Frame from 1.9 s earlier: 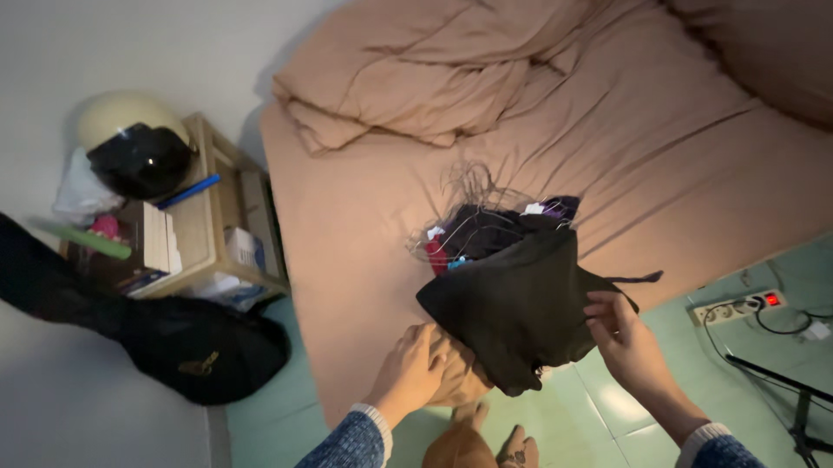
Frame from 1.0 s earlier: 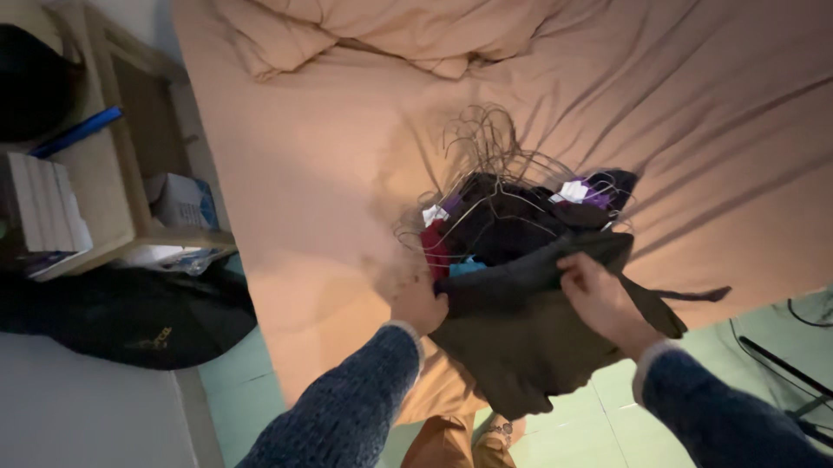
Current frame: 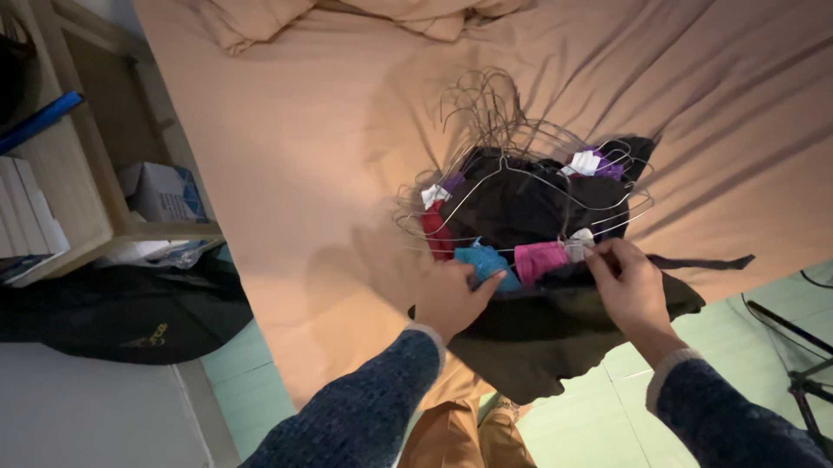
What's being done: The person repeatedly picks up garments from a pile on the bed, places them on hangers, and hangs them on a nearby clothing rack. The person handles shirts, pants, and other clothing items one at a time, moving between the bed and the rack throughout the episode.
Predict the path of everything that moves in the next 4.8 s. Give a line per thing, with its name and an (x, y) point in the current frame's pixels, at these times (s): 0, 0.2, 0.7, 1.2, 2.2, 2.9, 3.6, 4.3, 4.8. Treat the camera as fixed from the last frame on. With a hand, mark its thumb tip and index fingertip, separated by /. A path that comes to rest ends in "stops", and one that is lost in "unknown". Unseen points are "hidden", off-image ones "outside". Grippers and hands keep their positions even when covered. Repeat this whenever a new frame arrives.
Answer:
dark shorts on a wire hanger: (547, 331) (545, 341) (622, 443) outside hidden hidden hidden hidden hidden
left hand: (497, 281)/(468, 293) (504, 267)/(487, 276) (609, 379)/(573, 379) outside unknown
right hand: (588, 256)/(599, 255) (594, 257)/(604, 257) (746, 407)/(759, 404) outside unknown

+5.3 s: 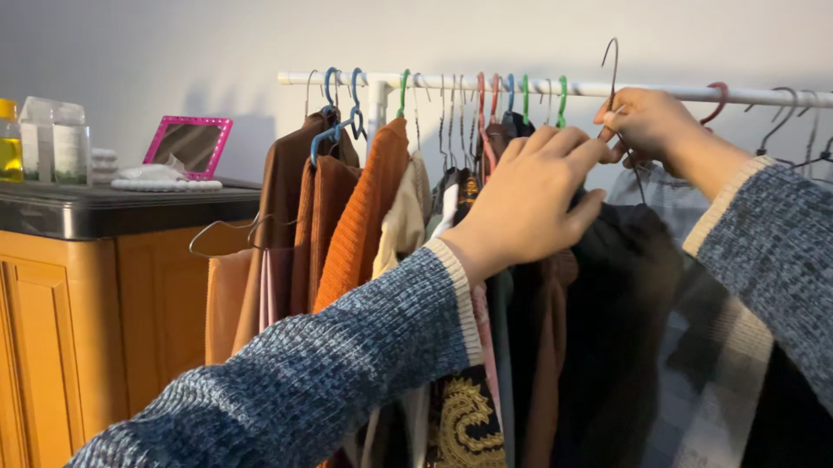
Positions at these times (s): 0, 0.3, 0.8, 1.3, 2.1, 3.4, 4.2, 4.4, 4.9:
dark shorts on a wire hanger: (622, 312) (597, 320) (584, 336) (590, 379) (590, 379) hidden hidden hidden hidden
left hand: (597, 195)/(606, 154) (597, 206)/(604, 166) (597, 208)/(597, 170) (587, 220)/(593, 181) (458, 412)/(463, 355) unknown
right hand: (604, 116)/(598, 121) (576, 136)/(571, 136) (580, 160)/(582, 147) (599, 161)/(623, 138) (490, 381)/(510, 349) unknown

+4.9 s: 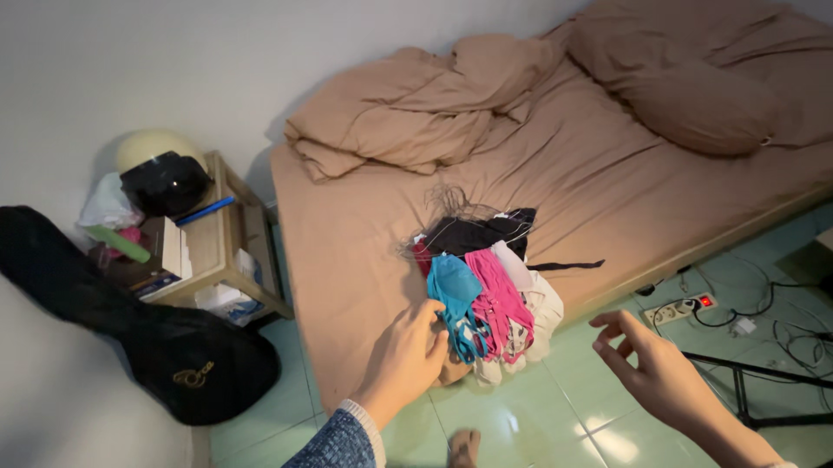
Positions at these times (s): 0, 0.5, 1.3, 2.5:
wire hanger with blue, pink and cream bras: (492, 302) (492, 302) (476, 277) (472, 257)
left hand: (444, 334)/(439, 311) (436, 262)/(433, 246) (430, 236)/(427, 226) (436, 201)/(426, 213)
right hand: (591, 346)/(596, 326) (523, 263)/(528, 254) (483, 235)/(485, 228) (491, 203)/(492, 207)

